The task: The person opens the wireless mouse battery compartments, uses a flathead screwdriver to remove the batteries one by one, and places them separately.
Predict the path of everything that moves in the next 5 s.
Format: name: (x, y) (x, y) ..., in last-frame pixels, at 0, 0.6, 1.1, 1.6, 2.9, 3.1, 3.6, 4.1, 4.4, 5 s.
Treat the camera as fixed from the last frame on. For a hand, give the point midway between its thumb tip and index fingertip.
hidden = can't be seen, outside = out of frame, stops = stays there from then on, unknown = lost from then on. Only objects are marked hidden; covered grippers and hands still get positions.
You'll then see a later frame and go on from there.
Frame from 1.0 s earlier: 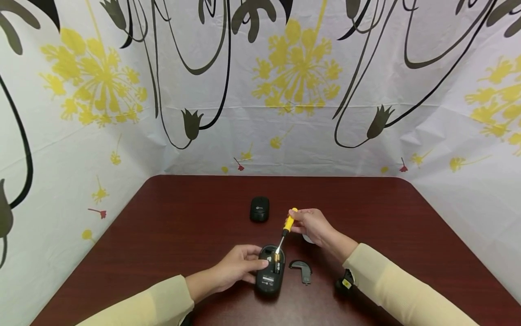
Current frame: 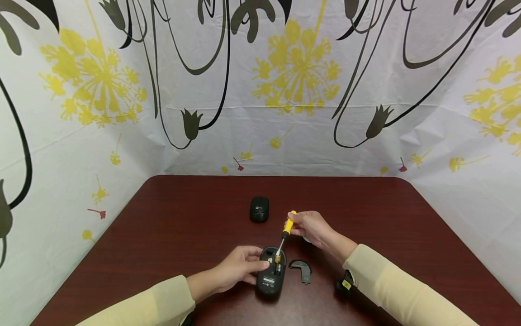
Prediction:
dark gray wireless mouse: (270, 270) (270, 268) (269, 267) (267, 263) stops
yellow-handled screwdriver: (286, 234) (286, 227) (291, 212) (311, 199) (346, 209) (349, 213) (352, 217) stops
black and copper battery: (278, 264) (277, 259) (276, 257) (274, 253) stops
right hand: (293, 216) (295, 209) (301, 192) (319, 176) (348, 192) (352, 196) (356, 202) stops

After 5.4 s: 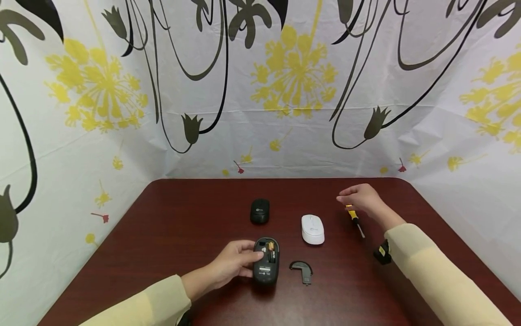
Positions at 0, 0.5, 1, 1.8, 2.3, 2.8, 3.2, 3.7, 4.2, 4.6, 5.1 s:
dark gray wireless mouse: (265, 262) (267, 263) (268, 264) (269, 268) (269, 270) (269, 270) (266, 268) (264, 267) (259, 265) (245, 251) (215, 228)
black and copper battery: (272, 251) (273, 253) (275, 255) (277, 259) (276, 259) (280, 243) (297, 233) (319, 238) (324, 255) (323, 263) (323, 264)
right hand: (343, 198) (308, 213) (285, 240) (278, 256) (279, 257) (285, 238) (297, 225) (319, 230) (326, 250) (325, 259) (325, 261)

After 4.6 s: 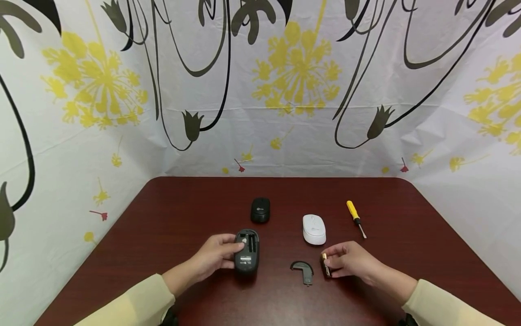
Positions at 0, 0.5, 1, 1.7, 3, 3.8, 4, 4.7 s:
dark gray wireless mouse: (247, 252) (216, 227) (184, 211) (172, 214) (168, 216) stops
left hand: (248, 243) (215, 220) (183, 204) (170, 206) (167, 211) (162, 199) (171, 193) (232, 201)
right hand: (327, 260) (327, 262) (326, 263) (327, 263) (327, 262) (327, 262) (329, 256) (332, 225)

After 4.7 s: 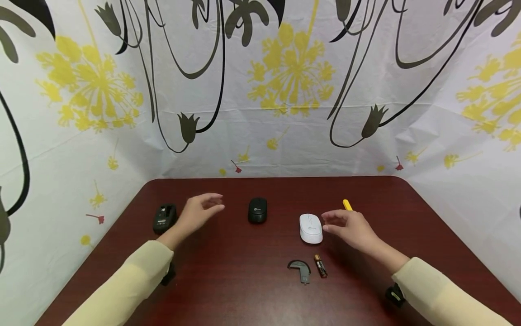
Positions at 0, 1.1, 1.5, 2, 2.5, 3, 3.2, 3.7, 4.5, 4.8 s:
white wireless mouse: (311, 228) (311, 228) (311, 228) (311, 229) (311, 229) (311, 226) (310, 224) (307, 220) (287, 224) (282, 228)
left hand: (228, 202) (298, 233) (304, 234) (308, 233) (309, 232) (309, 228) (308, 226) (305, 219) (287, 218) (280, 218)
right hand: (328, 223) (325, 234) (323, 234) (322, 234) (322, 234) (323, 230) (322, 227) (320, 220) (297, 220) (291, 220)

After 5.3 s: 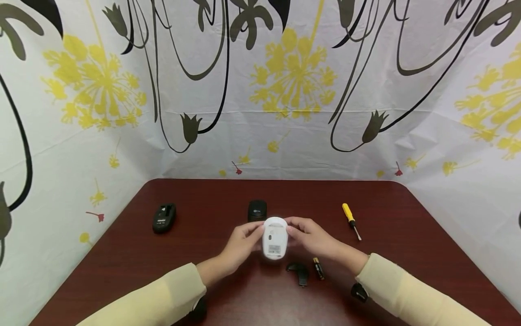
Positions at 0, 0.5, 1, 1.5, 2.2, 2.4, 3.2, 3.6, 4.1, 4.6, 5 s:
white wireless mouse: (275, 238) (273, 249) (271, 252) (270, 252) stops
white battery cover: (277, 225) (275, 233) (273, 235) (272, 236) (272, 237) (272, 238) (272, 233) (271, 231) (278, 216) (290, 210) (292, 217)
left hand: (272, 225) (270, 235) (273, 241) (272, 240) (271, 242) stops
right hand: (286, 227) (284, 237) (283, 239) (282, 237) (274, 239) (274, 241) (273, 235) (274, 230) (283, 216) (297, 209) (300, 216)

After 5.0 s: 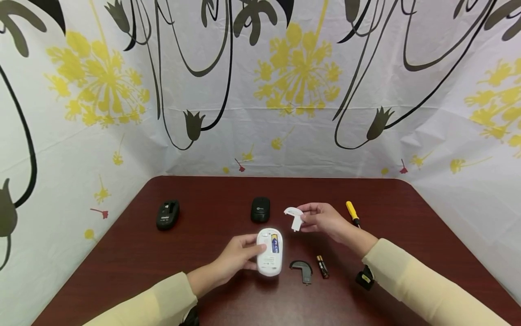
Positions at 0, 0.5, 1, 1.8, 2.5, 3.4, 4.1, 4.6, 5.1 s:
white battery cover: (296, 216) (294, 227) (293, 236) (293, 239) stops
right hand: (304, 214) (302, 225) (300, 234) (301, 239) (302, 240) (315, 217) (346, 197) (357, 196) (357, 202)

